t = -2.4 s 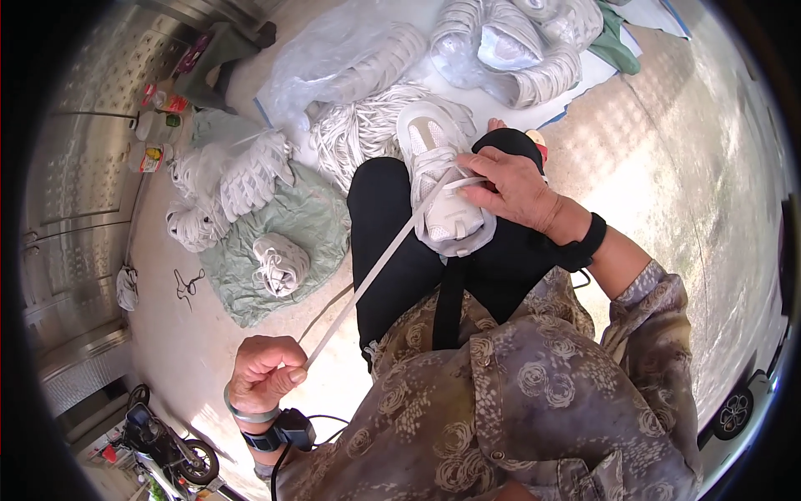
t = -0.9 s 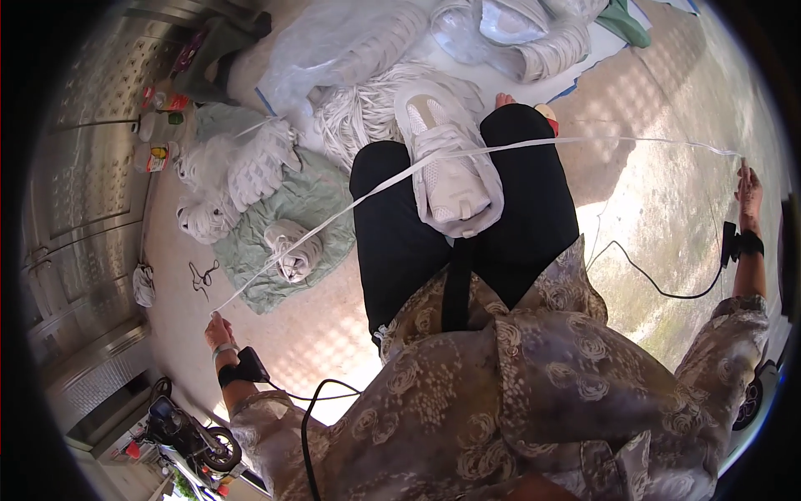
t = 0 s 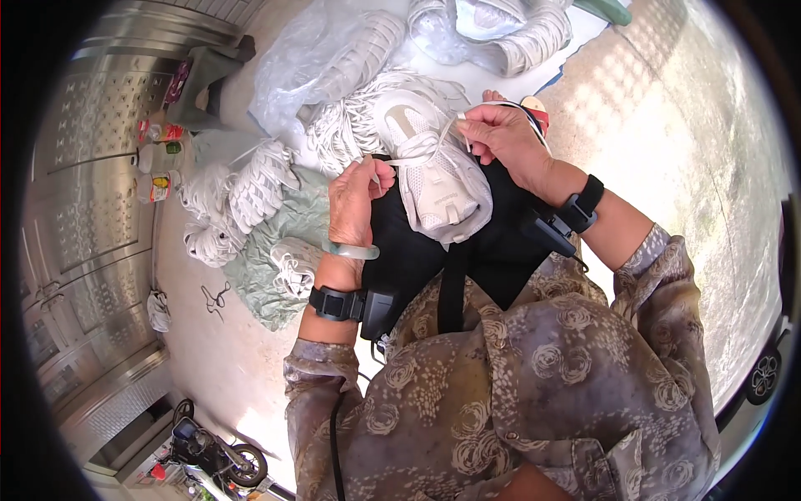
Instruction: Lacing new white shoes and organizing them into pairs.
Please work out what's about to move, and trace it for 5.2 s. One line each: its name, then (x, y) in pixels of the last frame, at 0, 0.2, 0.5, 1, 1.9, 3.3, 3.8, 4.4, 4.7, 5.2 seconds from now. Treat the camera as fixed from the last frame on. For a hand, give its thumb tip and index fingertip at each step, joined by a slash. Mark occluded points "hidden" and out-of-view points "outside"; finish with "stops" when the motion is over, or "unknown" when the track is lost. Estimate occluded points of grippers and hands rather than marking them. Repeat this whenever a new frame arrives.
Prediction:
flat white shoelace: (425, 150) (426, 151) (426, 150) (425, 152) (430, 148) (396, 162) (457, 148) (431, 158) (424, 161) (442, 159)
left hand: (367, 157)/(386, 170) (369, 162)/(386, 173) (376, 166)/(388, 175) (390, 167)/(388, 161) (404, 166)/(400, 161) (404, 189)/(408, 164) (413, 193)/(408, 171) (382, 166)/(384, 156) (375, 159)/(391, 168) (409, 185)/(406, 168)
right hand: (458, 127)/(460, 134) (459, 131)/(462, 135) (457, 139)/(463, 139) (462, 150)/(476, 144) (473, 139)/(477, 137) (421, 173)/(420, 164) (654, 166)/(660, 169) (508, 165)/(501, 149) (479, 168)/(477, 161) (626, 153)/(628, 167)

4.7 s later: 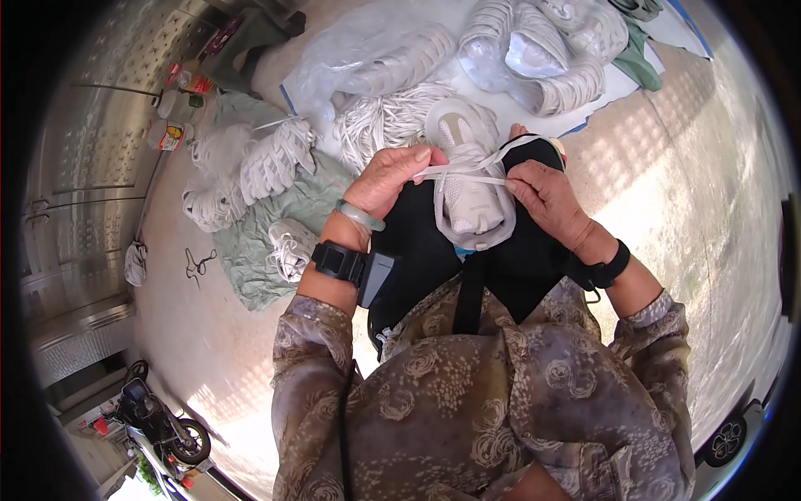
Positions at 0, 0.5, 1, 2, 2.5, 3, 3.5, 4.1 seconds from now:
white sneaker upper: (471, 174) (472, 173) (472, 176) (474, 174) (466, 173) (463, 191) (474, 173) (470, 180)
flat white shoelace: (468, 169) (478, 173) (491, 174) (466, 173) (463, 168) (448, 177) (453, 177) (459, 177)
left hand: (427, 155)/(437, 168) (444, 189)/(446, 173) (464, 169)/(469, 162) (323, 234)/(323, 229) (378, 192)/(375, 191) (430, 176)/(405, 181) (445, 171)/(428, 165) (365, 246)/(364, 254)
right hand: (514, 188)/(513, 182) (638, 204)/(637, 217) (502, 200)/(510, 158) (513, 187)/(499, 159) (499, 160)/(500, 156) (464, 156)/(464, 152) (479, 146)/(477, 137) (477, 157)/(477, 150)

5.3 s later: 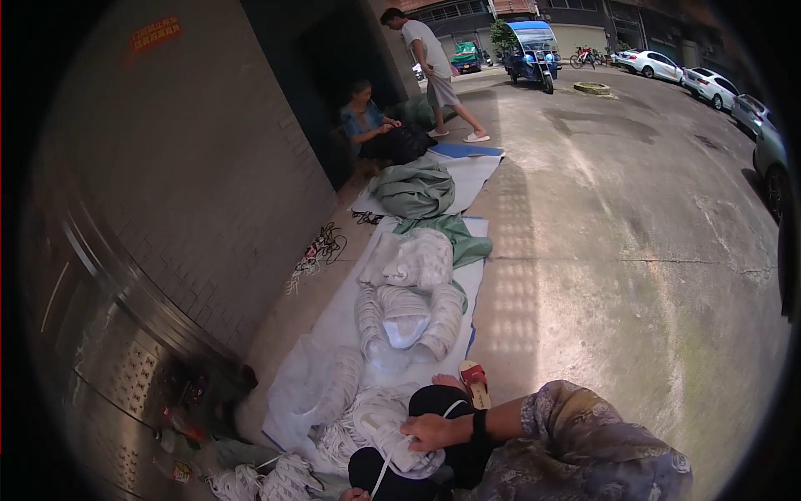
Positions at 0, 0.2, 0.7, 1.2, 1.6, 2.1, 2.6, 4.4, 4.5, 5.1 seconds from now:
flat white shoelace: (392, 451) (394, 454) (398, 436) (399, 441) (398, 440) stops
left hand: (368, 498)/(363, 494) (393, 470)/(376, 460) (416, 463)/(388, 444) (392, 459)/(385, 458) (376, 452)/(377, 453) (378, 475)/(380, 476) (369, 482)/(369, 479) (347, 447)/(367, 452) (347, 450)/(368, 457) (372, 459)/(388, 459)
right hand: (412, 449)/(408, 436) (417, 453)/(411, 440) (427, 455)/(422, 441) (422, 431)/(423, 430) (425, 431)/(427, 431) (427, 418)/(434, 419) (433, 421)/(422, 414) (411, 420)/(412, 423) stops

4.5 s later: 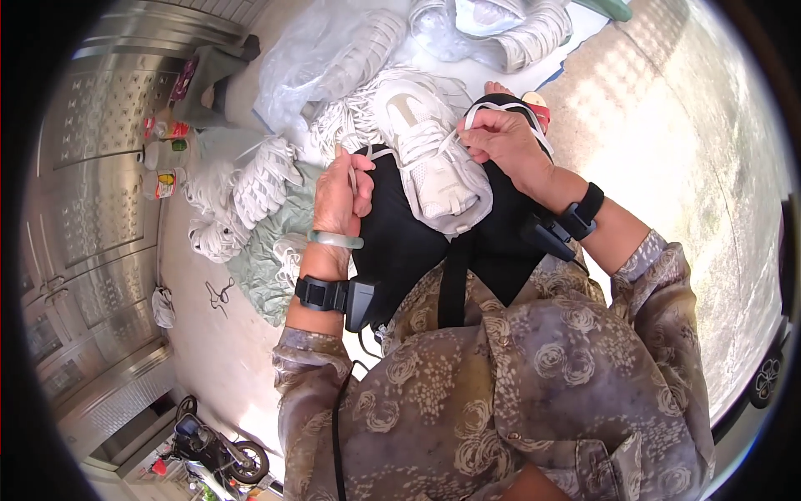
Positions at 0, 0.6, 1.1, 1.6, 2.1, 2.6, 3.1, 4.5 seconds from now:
left hand: (339, 149)/(367, 166) (373, 175)/(397, 181) (373, 159)/(387, 167) (399, 160)/(398, 159) (400, 158)/(396, 147) (411, 154)/(401, 157) (435, 195)/(402, 158) (419, 181)/(406, 150)
right hand: (460, 132)/(457, 136) (461, 139)/(458, 142) (465, 146)/(484, 149) (451, 170)/(426, 160) (445, 162)/(424, 143) (446, 162)/(426, 141) (438, 175)/(428, 160) (539, 152)/(547, 153)

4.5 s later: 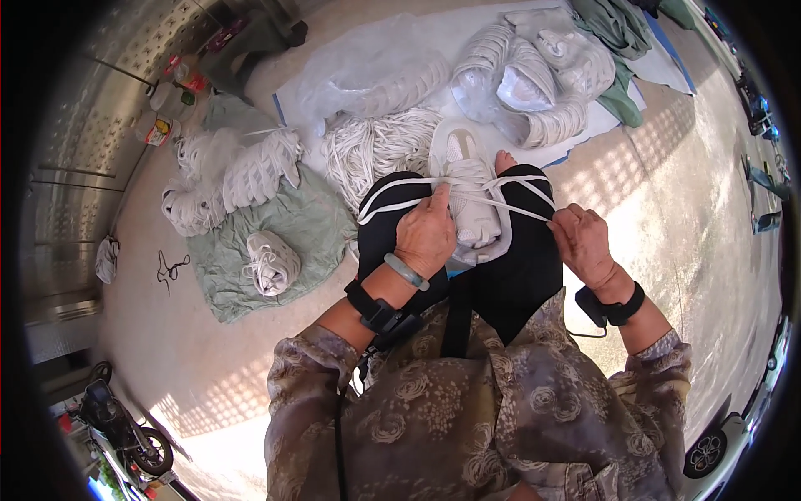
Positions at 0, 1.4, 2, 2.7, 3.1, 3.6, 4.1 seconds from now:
white sneaker upper: (469, 192) (474, 193) (471, 202) (533, 200) (590, 187) (467, 197) (469, 191)
flat white shoelace: (473, 188) (473, 193) (486, 191) (611, 200) (653, 237) (477, 198) (497, 201)
left hand: (447, 218)/(444, 186) (416, 195)/(410, 205) (417, 212)/(413, 206) (576, 215)/(573, 205) (614, 211)/(592, 225) (441, 182)/(438, 178) (478, 195)/(475, 190)
right hand: (555, 223)/(561, 225) (518, 222)/(517, 218) (559, 233)/(561, 224) (655, 247)/(664, 228) (725, 281)/(722, 264) (594, 264)/(596, 260) (495, 224)/(499, 198)

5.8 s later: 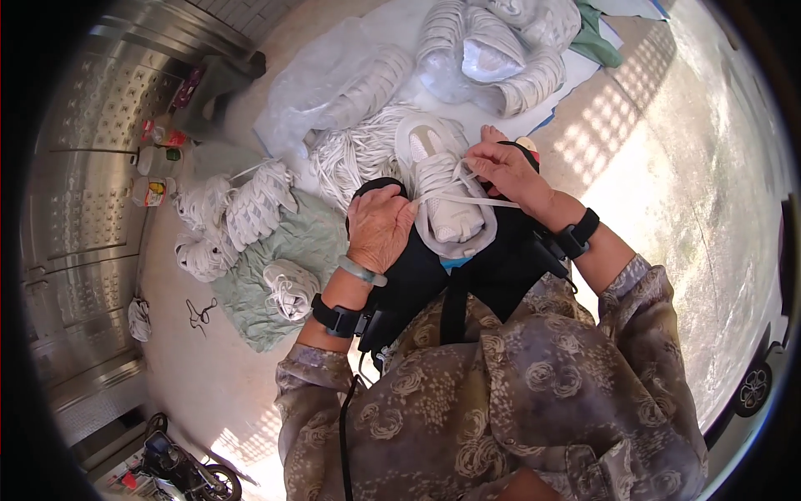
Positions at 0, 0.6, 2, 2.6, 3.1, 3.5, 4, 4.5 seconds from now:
flat white shoelace: (443, 188) (442, 194) (451, 191) (425, 189) (458, 181) (462, 184) (466, 187) (442, 174)
left hand: (410, 206)/(401, 202) (381, 261)/(370, 270) (372, 234)/(359, 245) (370, 207)/(350, 223) (406, 196)/(401, 197) (447, 201)/(449, 186) (445, 220)/(450, 214) (446, 227)/(452, 216)
right hand: (474, 160)/(473, 165) (470, 158)/(464, 171) (476, 114)/(460, 144) (425, 177)/(423, 192) (686, 25)/(661, 4) unknown

